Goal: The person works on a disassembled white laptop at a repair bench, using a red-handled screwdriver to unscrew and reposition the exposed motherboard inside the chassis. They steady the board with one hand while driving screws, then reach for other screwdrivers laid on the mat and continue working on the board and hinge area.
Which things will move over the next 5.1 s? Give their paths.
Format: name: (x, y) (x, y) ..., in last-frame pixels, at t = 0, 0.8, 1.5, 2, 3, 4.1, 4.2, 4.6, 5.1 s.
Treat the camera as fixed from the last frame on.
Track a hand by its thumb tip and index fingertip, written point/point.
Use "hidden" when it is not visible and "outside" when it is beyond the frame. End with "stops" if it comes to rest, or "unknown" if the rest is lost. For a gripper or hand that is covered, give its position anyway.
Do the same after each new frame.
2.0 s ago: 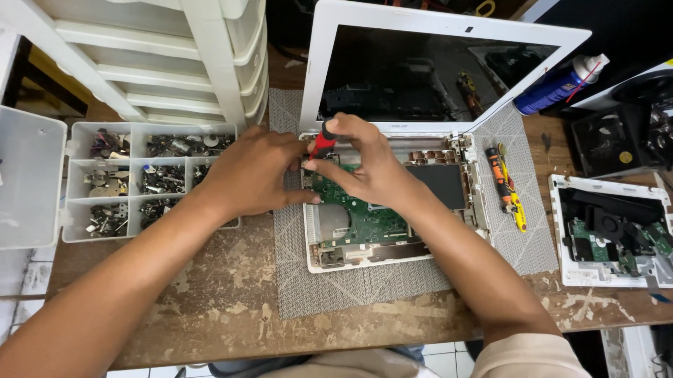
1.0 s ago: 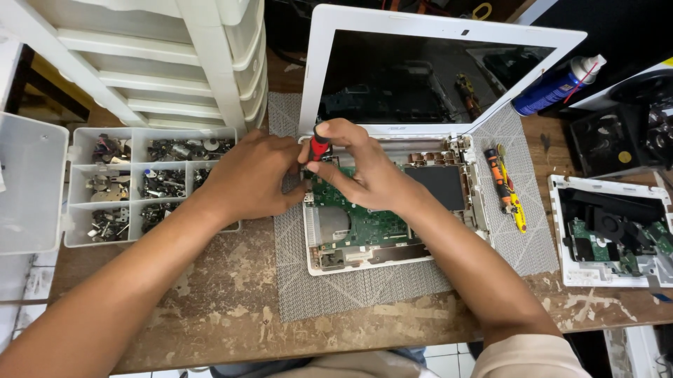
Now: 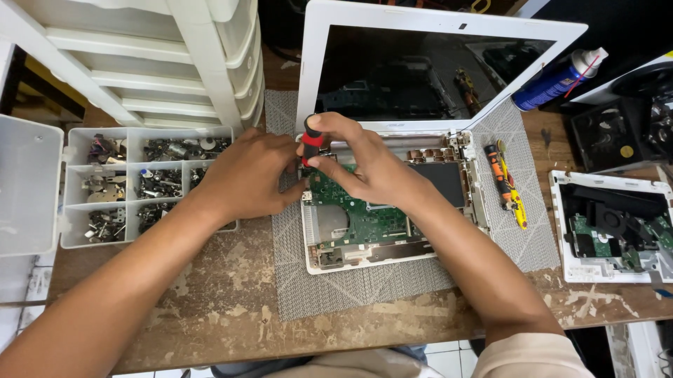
left hand: (304, 186)/(302, 164) (303, 190)/(298, 171) (304, 179)/(304, 158) (305, 188)/(304, 168) (306, 188)/(305, 166) (294, 184)/(297, 173) stops
right hand: (314, 160)/(308, 118) (313, 160)/(320, 116) (316, 161)/(318, 118) (315, 164)/(309, 123) (319, 155)/(323, 115) (320, 154)/(324, 117) (314, 155)/(321, 116) (322, 157)/(323, 122) (320, 162)/(318, 129)

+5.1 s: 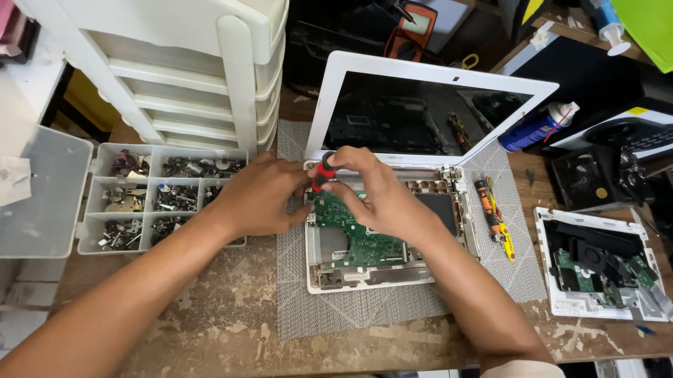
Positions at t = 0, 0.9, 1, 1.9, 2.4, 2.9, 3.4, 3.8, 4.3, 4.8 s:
red and black screwdriver: (323, 173) (329, 172) (327, 173) (328, 173) (328, 180) (329, 172) (385, 164) (400, 175) (514, 165) (528, 170)
left hand: (307, 210)/(304, 200) (309, 214)/(304, 202) (309, 214)/(303, 201) (304, 214)/(304, 201) (298, 205)/(303, 198) (300, 199)/(303, 197) (317, 208)/(320, 198) (318, 205)/(316, 200) (352, 212)/(345, 211) (464, 231)/(465, 228)
right hand: (327, 187)/(329, 158) (323, 187)/(338, 161) (325, 187)/(334, 161) (326, 187)/(331, 156) (320, 202)/(334, 166) (327, 187)/(335, 158) (384, 172)/(429, 132) (404, 180)/(450, 148) (521, 159)/(577, 133) (521, 173)/(525, 163)

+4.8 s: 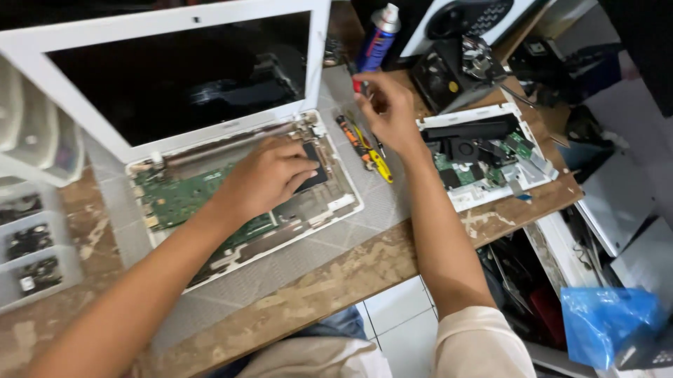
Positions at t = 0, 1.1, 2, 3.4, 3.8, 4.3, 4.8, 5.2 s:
red and black screwdriver: (361, 89) (383, 95) (381, 94) (322, 123) (318, 124) (312, 133) (311, 139) (311, 139)
left hand: (315, 173)/(317, 170) (372, 168)/(379, 171) (361, 166)/(372, 161) (221, 175)/(219, 170) (219, 174)/(220, 166) (259, 183)/(250, 154) (269, 164)/(254, 155) (261, 159)/(250, 153)
right hand: (357, 94)/(354, 82) (364, 94)/(362, 81) (364, 98)/(360, 77) (320, 116)/(361, 64) (318, 119)/(357, 68) (309, 128)/(347, 73) (307, 133)/(340, 77) (304, 134)/(338, 78)

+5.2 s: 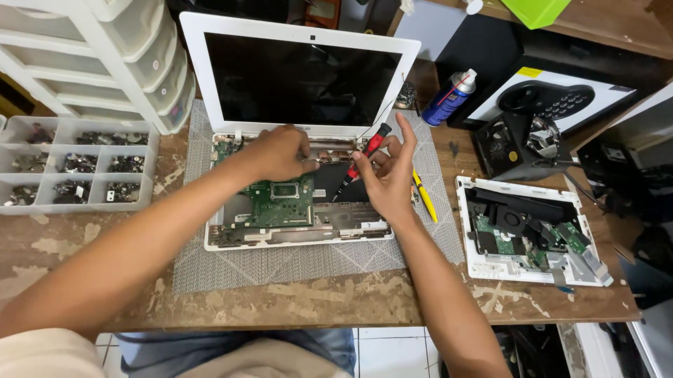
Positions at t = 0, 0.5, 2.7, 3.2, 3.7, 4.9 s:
red and black screwdriver: (364, 155) (359, 157) (303, 170) (303, 170) (315, 159) (247, 138)
left hand: (314, 166)/(307, 159) (247, 153)/(247, 145) (213, 170)/(221, 154) (195, 177)/(214, 151) (210, 198)/(210, 146) (206, 198)/(207, 145)

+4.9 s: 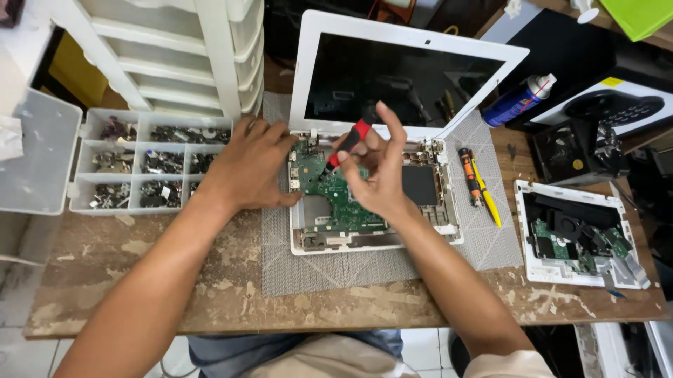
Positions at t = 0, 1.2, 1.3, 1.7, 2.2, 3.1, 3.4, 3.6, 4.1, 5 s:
red and black screwdriver: (350, 142) (374, 143) (377, 143) (388, 145) (389, 142) (423, 142) (419, 142) (419, 141) (417, 141) (408, 142)
left hand: (298, 200)/(294, 144) (299, 203)/(309, 142) (300, 205)/(311, 144) (305, 226)/(314, 146) (312, 214)/(315, 151) (366, 212)/(361, 164) (370, 196)/(363, 163) stops
right hand: (343, 156)/(381, 107) (368, 148)/(418, 116) (369, 149)/(422, 118) (376, 149)/(435, 119) (384, 146)/(444, 113) (413, 148)/(459, 119) (409, 151)/(449, 122) (406, 151)/(447, 121) (400, 151)/(443, 121) (395, 155)/(423, 120)

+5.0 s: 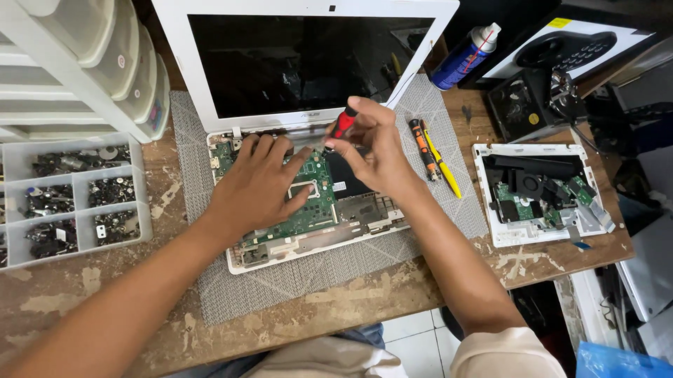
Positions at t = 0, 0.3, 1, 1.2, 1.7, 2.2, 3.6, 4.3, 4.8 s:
left hand: (311, 191)/(305, 155) (311, 191)/(305, 155) (311, 189)/(306, 154) (311, 189)/(307, 159) (311, 189)/(306, 163) (312, 190)/(307, 166) stops

